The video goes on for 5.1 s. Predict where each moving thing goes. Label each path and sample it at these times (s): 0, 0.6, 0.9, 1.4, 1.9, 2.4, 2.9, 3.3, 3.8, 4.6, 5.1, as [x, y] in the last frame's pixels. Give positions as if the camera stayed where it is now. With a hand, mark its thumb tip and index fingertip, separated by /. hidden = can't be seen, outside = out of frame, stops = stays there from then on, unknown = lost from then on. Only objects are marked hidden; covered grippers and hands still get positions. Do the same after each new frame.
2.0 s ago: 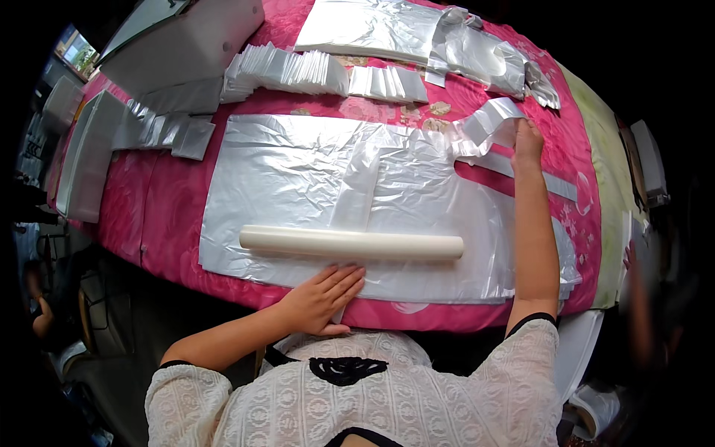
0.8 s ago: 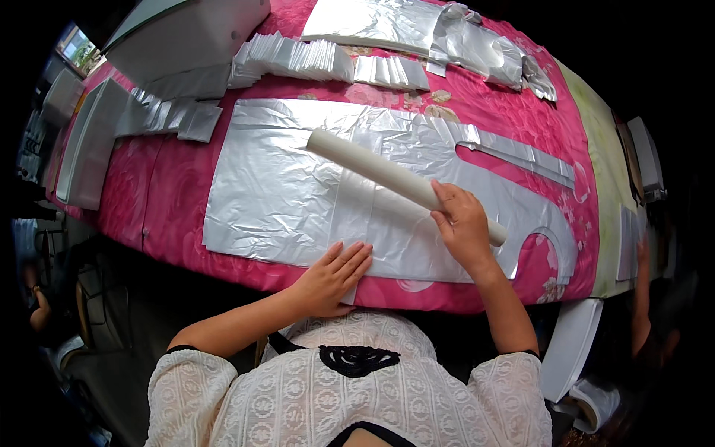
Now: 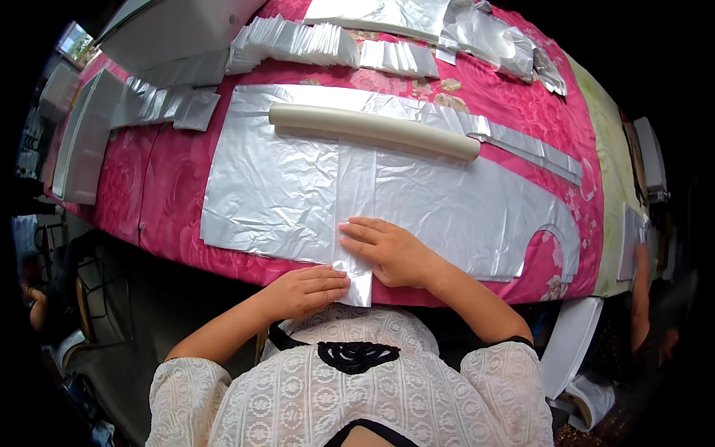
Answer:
translucent plastic apron: [356, 212] [357, 191] [358, 181] [357, 178] [358, 207] [354, 198] [357, 196] [363, 198] [355, 208] [317, 242] [423, 66]
left hand: [327, 303]/[344, 291] [335, 237]/[341, 205] [358, 240]/[354, 193] [345, 222]/[353, 182] [336, 251]/[358, 227] [342, 211]/[329, 180] [355, 215]/[346, 169] [381, 233]/[353, 173] [335, 240]/[329, 210] [300, 284]/[298, 259] [308, 279]/[309, 255]
right hand: [369, 258]/[345, 240] [370, 219]/[368, 214] [366, 200]/[372, 208] [376, 204]/[363, 181] [379, 228]/[361, 223] [369, 201]/[377, 215] [368, 199]/[378, 218] [368, 205]/[377, 217] [347, 206]/[347, 175] [326, 243]/[330, 239] [430, 72]/[438, 74]

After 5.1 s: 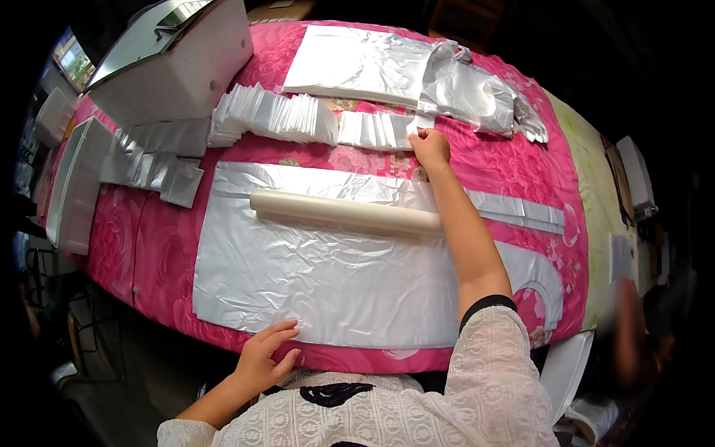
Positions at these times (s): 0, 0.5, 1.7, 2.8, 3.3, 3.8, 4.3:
white rolling tube: [349, 211] [375, 232] [411, 294] [411, 294] [411, 294] [417, 296] [425, 298]
translucent plastic apron: [369, 257] [369, 257] [477, 299] [407, 305] [356, 270] [312, 249] [335, 263]
left hand: [296, 354]/[296, 333] [327, 349]/[332, 327] [428, 343]/[427, 310] [354, 314]/[346, 314] [335, 298]/[328, 300] [224, 259]/[218, 248] [404, 309]/[411, 272]
right hand: [410, 136]/[417, 137] [425, 277]/[432, 245] [451, 316]/[461, 313] [471, 312]/[470, 308] [437, 351]/[446, 346] [399, 376]/[412, 369] [409, 375]/[422, 370]

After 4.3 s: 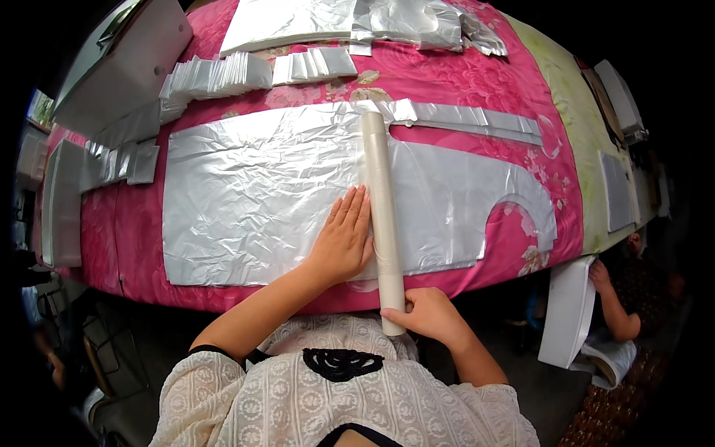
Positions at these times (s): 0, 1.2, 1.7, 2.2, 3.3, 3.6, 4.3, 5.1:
white rolling tube: [384, 220] [381, 212] [381, 212] [343, 219] [179, 226] [175, 234] [249, 177] [254, 219]
translucent plastic apron: [279, 196] [280, 194] [272, 198] [247, 202] [191, 201] [190, 192] [264, 149] [269, 178]
left hand: [368, 238]/[366, 196] [365, 235]/[355, 183] [192, 217]/[188, 207] [160, 247]/[152, 235] [215, 312]/[190, 294] [181, 332]/[219, 302] [272, 274]/[268, 261] [258, 307]/[282, 257]
right hand: [386, 313]/[403, 307] [490, 56]/[480, 34] [317, 248]/[298, 191] [325, 298]/[305, 265] [170, 221]/[169, 183] [160, 206]/[174, 188] [221, 188]/[239, 162] [240, 195]/[251, 182]

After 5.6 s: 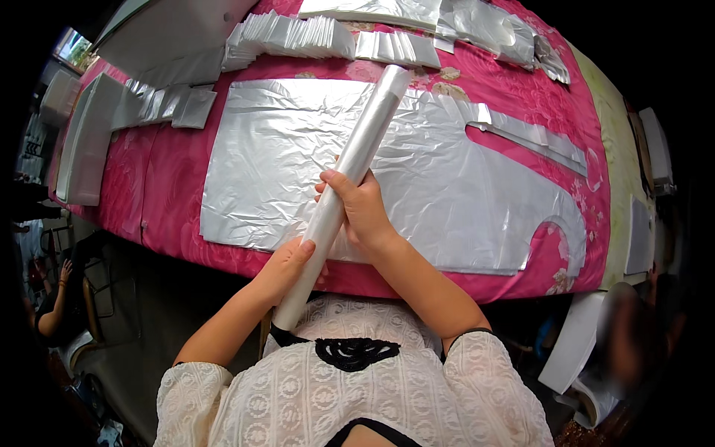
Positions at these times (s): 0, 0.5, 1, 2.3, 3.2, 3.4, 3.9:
white rolling tube: [338, 196] [325, 250] [326, 265] [373, 187] [379, 149] [387, 111] [387, 118]
translucent plastic apron: [351, 173] [346, 220] [392, 191] [385, 177] [379, 202] [380, 197] [378, 208]
left hand: [312, 238]/[323, 254] [302, 294]/[312, 297] [296, 313]/[303, 305] [377, 304]/[384, 248] [373, 294]/[390, 257] [369, 294]/[388, 266] [343, 301]/[357, 288]
right hand: [327, 172]/[336, 161] [402, 141]/[400, 147] [455, 126]/[455, 131] [390, 205]/[385, 176] [398, 162]/[388, 136] [404, 121]/[398, 95] [396, 252]/[374, 232]

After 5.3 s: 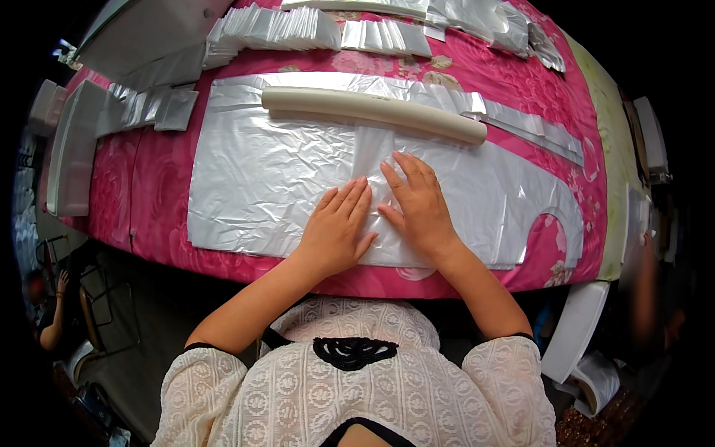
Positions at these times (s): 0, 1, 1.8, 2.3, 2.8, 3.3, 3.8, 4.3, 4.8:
white rolling tube: [374, 110] [374, 110] [374, 110] [374, 110] [374, 110] [374, 110] [374, 110] [393, 142] [418, 194]
translucent plastic apron: [374, 179] [373, 200] [377, 183] [372, 184] [324, 244] [338, 230] [418, 45] [426, 41] [426, 41]
left hand: [370, 234]/[367, 189] [347, 233]/[362, 199] [395, 216]/[373, 159] [388, 213]/[361, 155] [294, 291]/[305, 293] [296, 284]/[295, 261] [307, 291]/[307, 269] [332, 254]/[338, 216] [421, 242]/[424, 183]
right hand: [386, 204]/[388, 167] [391, 218]/[386, 209] [383, 187]/[393, 206] [401, 215]/[414, 199] [287, 265]/[294, 208] [349, 227]/[352, 219] [425, 47]/[435, 46] [441, 209]/[451, 177] [515, 195]/[525, 173]

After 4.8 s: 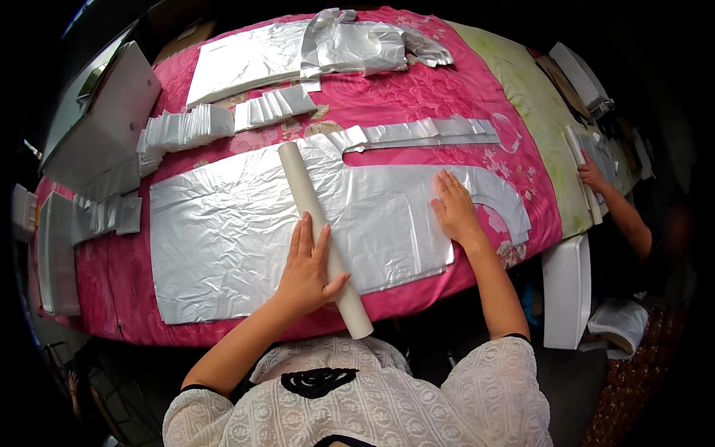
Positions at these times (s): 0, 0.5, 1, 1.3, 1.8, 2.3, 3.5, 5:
white rolling tube: [321, 237] [336, 238] [328, 238] [336, 238] [353, 239] stops
translucent plastic apron: [352, 223] [364, 222] [284, 251] [270, 242] [264, 236] [260, 232] [255, 229] [251, 245]
left hand: [344, 276]/[327, 225] [357, 273]/[345, 225] [230, 257]/[233, 254] [213, 256]/[216, 253] [210, 227]/[210, 205] [342, 259]/[334, 220] [344, 260]/[338, 222] [264, 284]/[223, 254]
right hand: [435, 201]/[438, 177] [462, 201]/[471, 203] [329, 340]/[345, 315] [350, 331]/[369, 324] [368, 333]/[381, 327] [364, 320]/[386, 318] [293, 142]/[298, 107] [229, 221]/[217, 201]

